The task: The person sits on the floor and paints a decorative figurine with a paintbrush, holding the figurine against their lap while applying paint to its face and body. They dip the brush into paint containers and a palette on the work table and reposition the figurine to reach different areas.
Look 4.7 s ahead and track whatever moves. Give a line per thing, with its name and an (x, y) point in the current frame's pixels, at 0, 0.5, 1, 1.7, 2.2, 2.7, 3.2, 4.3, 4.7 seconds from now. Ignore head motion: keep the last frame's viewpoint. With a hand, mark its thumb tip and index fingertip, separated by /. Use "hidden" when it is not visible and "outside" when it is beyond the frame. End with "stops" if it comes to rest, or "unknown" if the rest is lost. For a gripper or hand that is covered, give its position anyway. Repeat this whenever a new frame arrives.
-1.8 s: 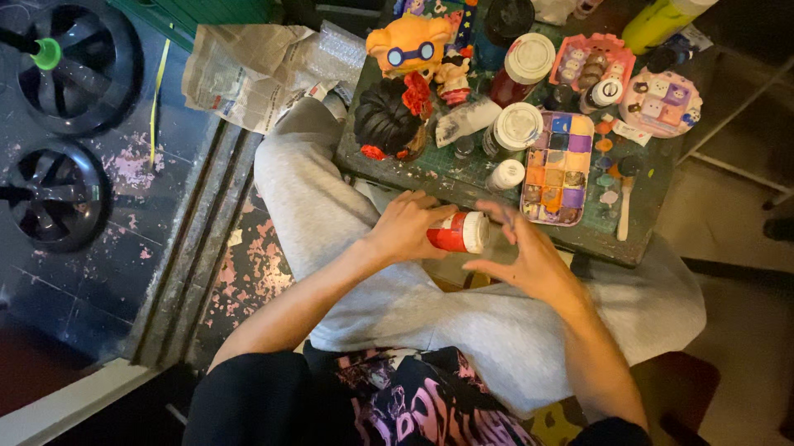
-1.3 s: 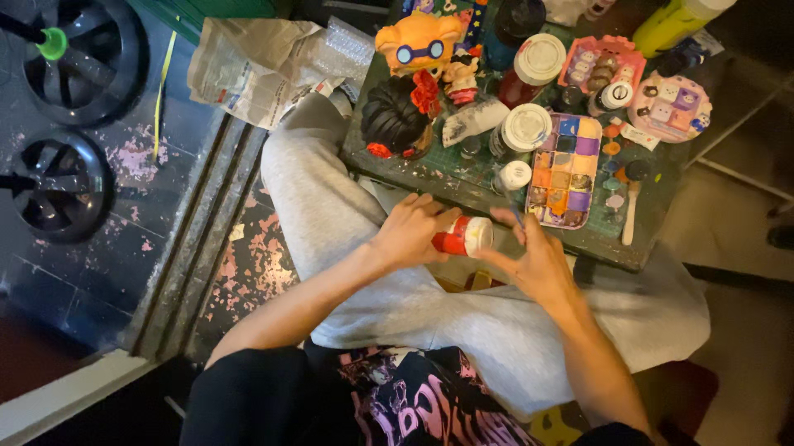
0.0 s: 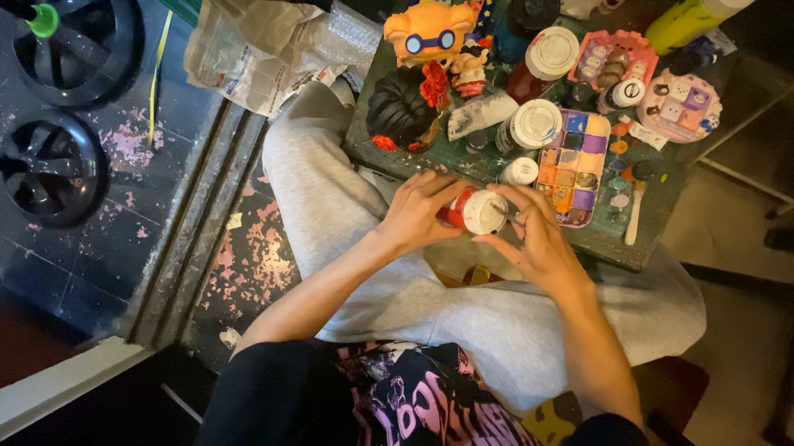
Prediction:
red paint jar with white lid: (475, 212) (476, 191) (484, 171) (482, 171) (481, 171) (480, 170) (477, 166) (500, 152) (500, 152)
thin blue paintbrush: (504, 212) (499, 199) (512, 171) (510, 170) (507, 170) (504, 169) (507, 166) (555, 205) (549, 185)
black-haired figurine with red roses: (407, 107) (407, 107) (407, 107) (407, 107) (407, 107) (407, 107) (407, 107) (411, 157) (442, 155)
left hand: (458, 230)/(467, 182) (467, 221)/(449, 167) (455, 194)/(432, 140) (452, 201)/(427, 144) (447, 197)/(427, 139) (449, 197)/(428, 137) (408, 132)/(379, 114) (406, 143)/(404, 107) (446, 141)/(433, 114)
right hand: (478, 239)/(506, 200) (475, 209)/(511, 188) (478, 189)/(514, 151) (478, 190)/(514, 157) (475, 190)/(512, 159) (476, 191)/(511, 163) (475, 181)/(510, 150) (468, 246)/(513, 225) (460, 252)/(503, 229)

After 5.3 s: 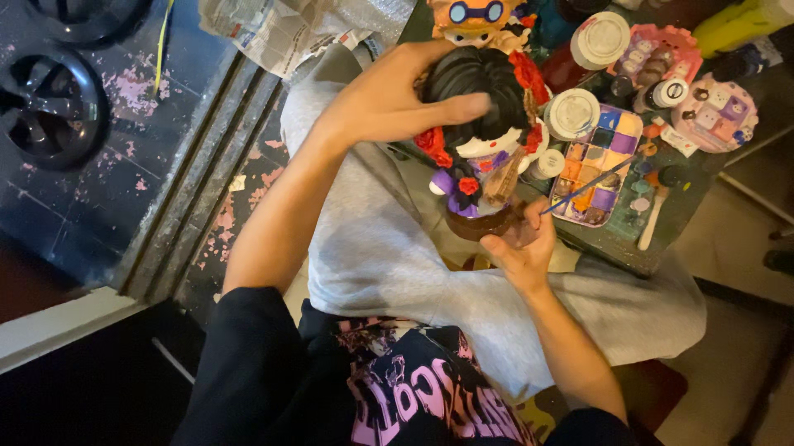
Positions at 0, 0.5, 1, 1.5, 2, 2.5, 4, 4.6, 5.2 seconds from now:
thin blue paintbrush: (587, 186) (589, 182) (590, 186) (583, 194) (582, 196) (582, 197) (577, 180) (593, 186) (576, 204)
black-haired figurine with red roses: (480, 140) (478, 138) (480, 139) (473, 139) (470, 143) (478, 152) (469, 147) (463, 148) (454, 158)
left hand: (480, 112)/(468, 78) (448, 72)/(477, 46) (455, 78)/(477, 51) (468, 120)/(475, 55) (474, 139)/(478, 50) (500, 155)/(480, 43) (491, 121)/(450, 87) (461, 123)/(443, 91) (422, 107)/(428, 81)
right hand: (485, 239)/(525, 221) (486, 236)/(526, 219) (483, 236)/(525, 220) (471, 234)/(520, 219) (469, 239)/(518, 219) (476, 250)/(520, 225) (486, 233)/(520, 213) (487, 237)/(529, 215) (468, 239)/(519, 214)

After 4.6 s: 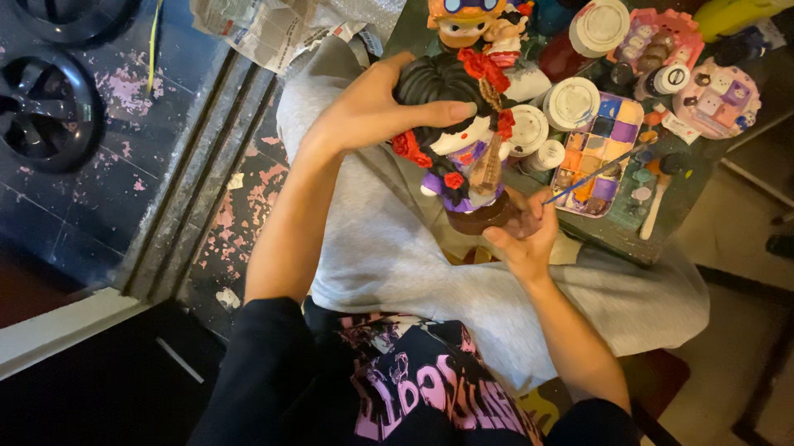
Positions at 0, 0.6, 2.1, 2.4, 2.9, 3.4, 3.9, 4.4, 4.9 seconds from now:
thin blue paintbrush: (593, 176) (576, 194) (555, 166) (573, 193) (527, 214) (577, 205) (618, 243) (653, 273) (607, 218)
black-haired figurine with red roses: (460, 140) (448, 151) (402, 144) (434, 157) (406, 125) (433, 87) (426, 86) stops
left hand: (458, 116)/(439, 83) (418, 100)/(423, 72) (398, 129)/(375, 75) (426, 138)/(402, 89) (410, 160)/(388, 84) (442, 133)/(407, 61) (414, 146)/(376, 33) (490, 187)/(491, 131) (495, 267)/(515, 258)
right hand: (487, 229)/(528, 206) (468, 233)/(518, 206) (450, 234)/(495, 207) (468, 249)/(513, 225) (492, 241)/(498, 230) (579, 224)/(583, 215) (615, 248)/(626, 245) (638, 268)/(640, 276) (613, 227)/(614, 217)

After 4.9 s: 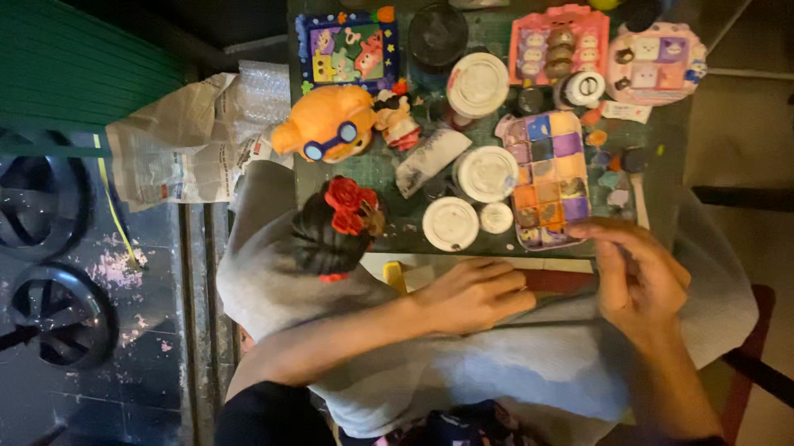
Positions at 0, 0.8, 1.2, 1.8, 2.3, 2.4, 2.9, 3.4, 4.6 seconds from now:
thin blue paintbrush: (595, 228) (445, 179) (509, 231) (554, 313) (611, 365) (629, 386) (737, 418) outside hidden
left hand: (506, 314)/(521, 300) (495, 366)/(517, 356) (476, 340)/(494, 337) (490, 311)/(480, 303) (585, 357)/(574, 365) (596, 376)/(575, 375) (685, 375)/(655, 369) (693, 388)/(677, 365) (465, 247)/(452, 191)
right hand: (604, 239)/(600, 231) (446, 193)/(459, 170) (485, 230)/(495, 209) (519, 296)/(541, 274) (596, 389)/(576, 341) (609, 421)/(589, 358) outside/(734, 390) outside (527, 203)/(536, 171)

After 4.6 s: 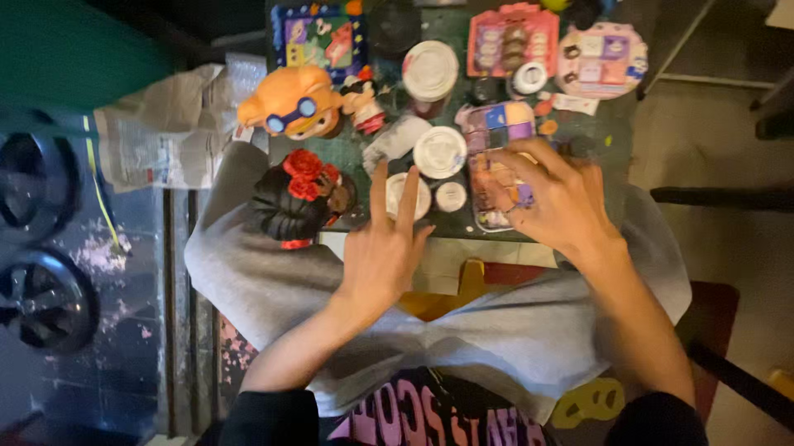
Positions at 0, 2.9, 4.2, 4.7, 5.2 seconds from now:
left hand: (430, 230)/(416, 175) (452, 20)/outside (467, 51)/(464, 46) (472, 51)/(473, 43) (500, 114)/(503, 69)
right hand: (486, 187)/(492, 156) (498, 107)/(522, 74) (500, 143)/(515, 134) (495, 156)/(502, 135) (526, 156)/(580, 105)

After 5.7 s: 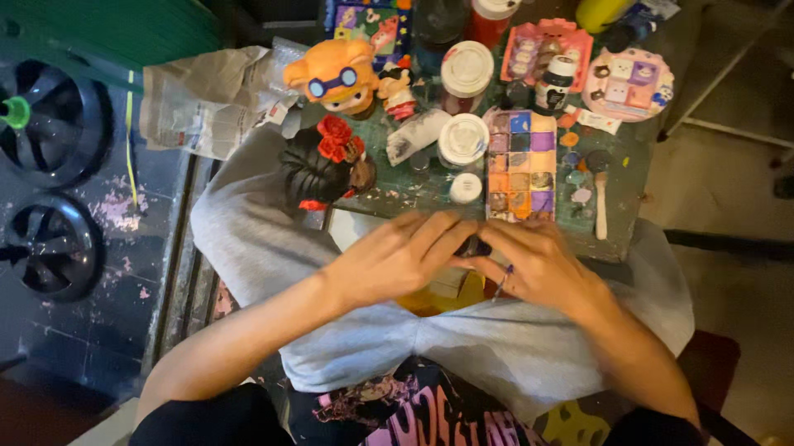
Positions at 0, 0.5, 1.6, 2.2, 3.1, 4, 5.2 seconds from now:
thin blue paintbrush: (504, 281) (455, 289) (498, 291) (533, 245) hidden (552, 254) (642, 228)
small black paint bottle: (471, 247) (440, 253) (461, 258) (501, 224) (481, 205) (481, 224) (480, 217)
small black bottle cap: (465, 245) (434, 253) (449, 261) (431, 209) (439, 204) (437, 195) (437, 195)
left hand: (452, 264)/(467, 221) (447, 269)/(437, 240) (453, 280)/(445, 244) (445, 216)/(431, 190) (452, 237)/(436, 201) (472, 234)/(472, 204) (479, 228)/(472, 200)
right hand: (474, 264)/(477, 233) (466, 263)/(460, 237) (481, 264)/(475, 238) (491, 235)/(495, 203) (485, 233)/(509, 184) (540, 261)/(540, 244) (680, 203)/(617, 234)

